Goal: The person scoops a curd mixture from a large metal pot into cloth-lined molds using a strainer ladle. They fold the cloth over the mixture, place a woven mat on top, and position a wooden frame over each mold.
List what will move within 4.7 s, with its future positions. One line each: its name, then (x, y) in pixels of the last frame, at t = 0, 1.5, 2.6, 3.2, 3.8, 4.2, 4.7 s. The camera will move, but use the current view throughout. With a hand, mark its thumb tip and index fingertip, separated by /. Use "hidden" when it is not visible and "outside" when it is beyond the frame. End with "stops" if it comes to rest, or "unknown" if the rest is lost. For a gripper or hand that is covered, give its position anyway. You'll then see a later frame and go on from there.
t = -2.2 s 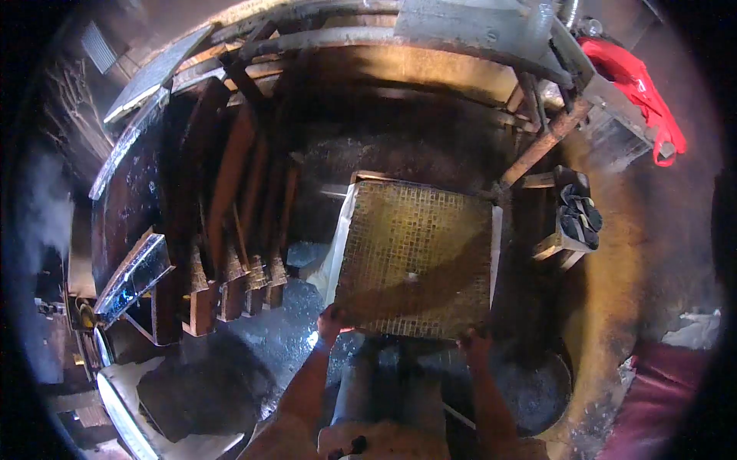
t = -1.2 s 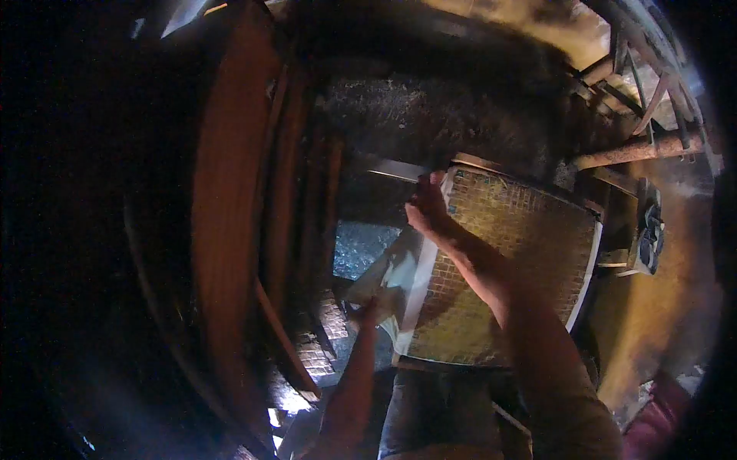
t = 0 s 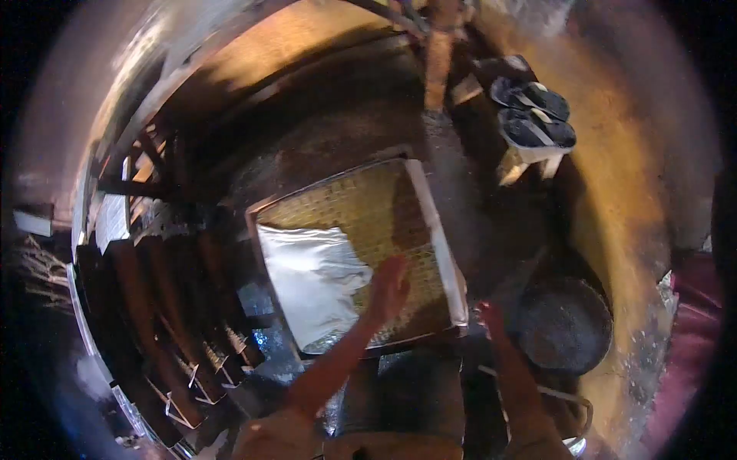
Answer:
dark wooden board: (94, 322) (94, 322) (167, 389) (294, 387) (317, 300) (319, 291) (326, 289)
left hand: (404, 284)/(404, 267) (242, 377)/(244, 375) outside (247, 448)/(242, 433) (264, 354)/(265, 345) (270, 348)/(268, 338) (283, 346)/(282, 339)
right hand: (479, 302)/(476, 300) (318, 413)/(308, 410) outside (460, 405)/(461, 391) (450, 336)/(454, 329) (451, 330)/(450, 326) (450, 316)/(455, 312)

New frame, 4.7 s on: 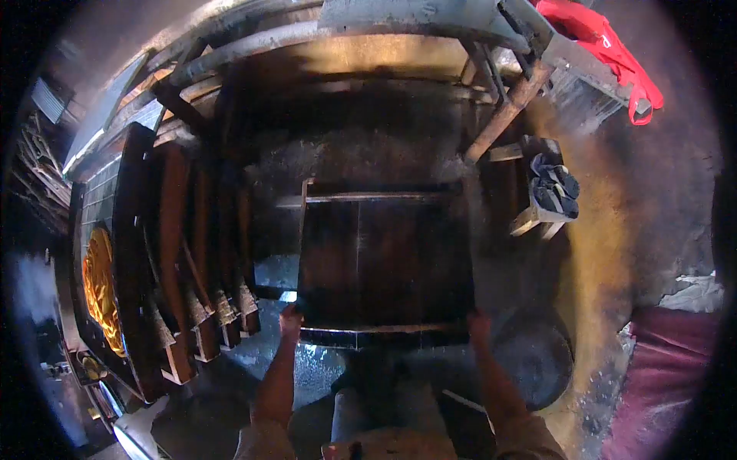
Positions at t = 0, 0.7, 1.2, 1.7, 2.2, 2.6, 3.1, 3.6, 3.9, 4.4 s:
dark wooden board: (386, 264) (372, 269) (369, 271) (337, 288) (247, 395) (247, 395) (247, 395) (247, 395) hidden hidden
wooden mold tray with grid bottom: (113, 262) (113, 262) (113, 262) (113, 262) (105, 278) (129, 307) (233, 352) (298, 341) (317, 299) (328, 289)
left hand: (300, 314)/(300, 308) (318, 323)/(305, 302) (320, 325)/(303, 307) (319, 330)/(306, 317) (228, 433)/(228, 426) (133, 427)/(135, 417) (167, 405)/(160, 382) (247, 356)/(247, 338) (258, 315)/(261, 305) (257, 301)/(257, 292)
right hand: (468, 314)/(470, 313) (459, 322)/(466, 310) (476, 313)/(468, 312) (415, 343)/(417, 334) (138, 364)/(157, 338) (203, 394)/(197, 362) (382, 374)/(383, 364) (459, 372)/(467, 367) (455, 315)/(462, 307) (451, 291)/(458, 284)

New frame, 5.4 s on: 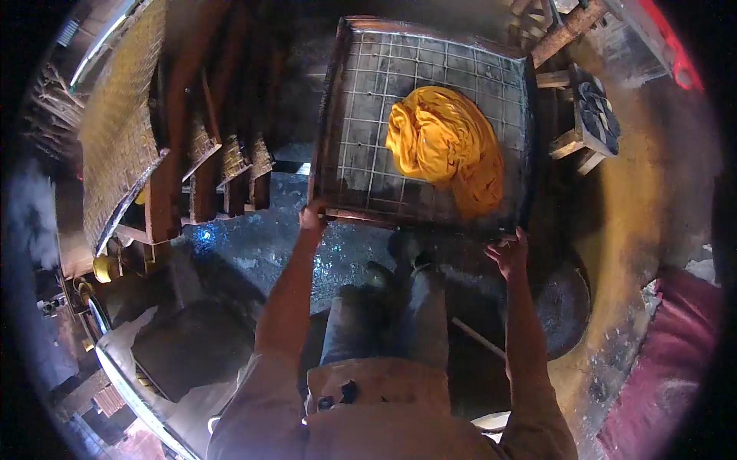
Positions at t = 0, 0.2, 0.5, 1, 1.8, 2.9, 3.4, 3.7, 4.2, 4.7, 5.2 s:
wooden mold tray with grid bottom: (424, 127) (423, 126) (423, 127) (424, 133) (425, 131) (409, 123) (429, 136) (427, 139) (428, 142) (420, 129) (417, 134)
yellow cloth: (446, 144) (446, 144) (446, 144) (446, 144) (446, 144) (446, 144) (446, 144) (446, 144) (446, 144) (441, 151) (453, 263)
left hand: (325, 208)/(324, 203) (325, 201)/(325, 199) (322, 207)/(322, 203) (326, 217)/(323, 211) (322, 224)/(321, 213) (320, 150)/(318, 143) (322, 142)/(314, 139) (325, 144)/(317, 141) (326, 153)/(319, 143) (318, 220)/(316, 210) unknown
right hand: (520, 229)/(507, 236) (517, 230)/(508, 232) (516, 228)/(511, 228) (514, 239)/(510, 239) (515, 240)/(513, 243) (566, 159)/(557, 164) (552, 145)/(550, 153) (546, 152)/(544, 159) (545, 150)/(544, 155) (467, 116)/(472, 95) (420, 316)/(439, 254)

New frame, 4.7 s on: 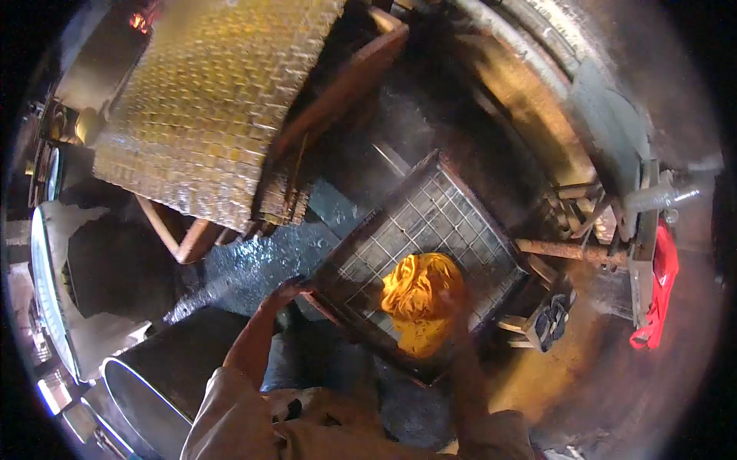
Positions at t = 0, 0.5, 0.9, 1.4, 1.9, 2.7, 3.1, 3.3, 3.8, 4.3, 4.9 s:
wooden mold tray with grid bottom: (420, 264) (438, 275) stops
yellow cloth: (423, 299) (402, 411) outside outside outside outside hidden hidden outside outside outside
left hand: (306, 289)/(308, 276) outside (265, 411)/(272, 403) unknown
right hand: (458, 297)/(473, 286) (370, 436)/(396, 424) outside/(127, 451) outside outside unknown

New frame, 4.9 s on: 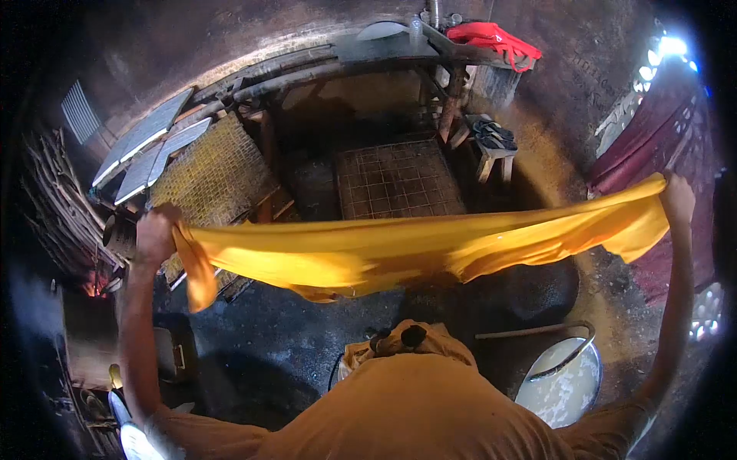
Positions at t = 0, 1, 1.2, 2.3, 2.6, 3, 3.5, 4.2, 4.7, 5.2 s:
yellow cloth: (409, 251) (442, 101) (440, 89) (387, 160) (396, 205) stops
metal strainer ladle: hidden hidden hidden hidden hidden hidden hidden (453, 429) (466, 439) outside
left hand: (169, 225)/(172, 217) (238, 84)/(223, 68) (248, 19)/(253, 31) (306, 120)/(303, 119) (321, 212)/(319, 212) (339, 270)/(339, 271) (298, 294)/(301, 295) (350, 272)/(351, 272) (392, 336)/(396, 333) (442, 440)/(438, 435)
right hand: (668, 179)/(670, 175) (640, 54)/(623, 47) (609, 38)/(597, 34) (457, 91)/(456, 90) (470, 181)/(471, 181) (476, 240)/(475, 241) (492, 242)/(492, 246) (450, 455)/(476, 448) outside/(483, 455) outside

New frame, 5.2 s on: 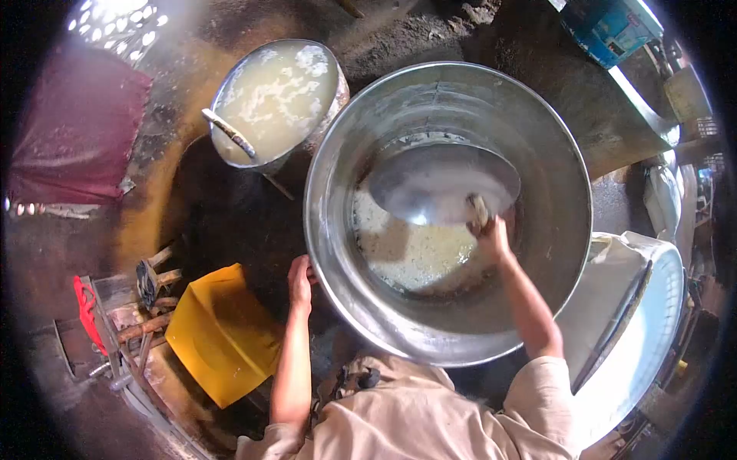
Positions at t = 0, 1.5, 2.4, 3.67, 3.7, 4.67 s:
metal strainer ladle: (443, 184) (429, 268) (213, 352) (113, 332) (108, 327) (488, 184)
left hand: (304, 260)/(311, 259) (304, 258)/(312, 257) (259, 419)/(270, 408) (254, 391)/(252, 391) (253, 384)/(250, 383) (301, 257)/(293, 264)
right hand: (475, 225)/(478, 222) (477, 297)/(476, 293) (246, 386)/(244, 378) (150, 346)/(144, 331) (148, 345)/(144, 329) (481, 220)/(482, 225)

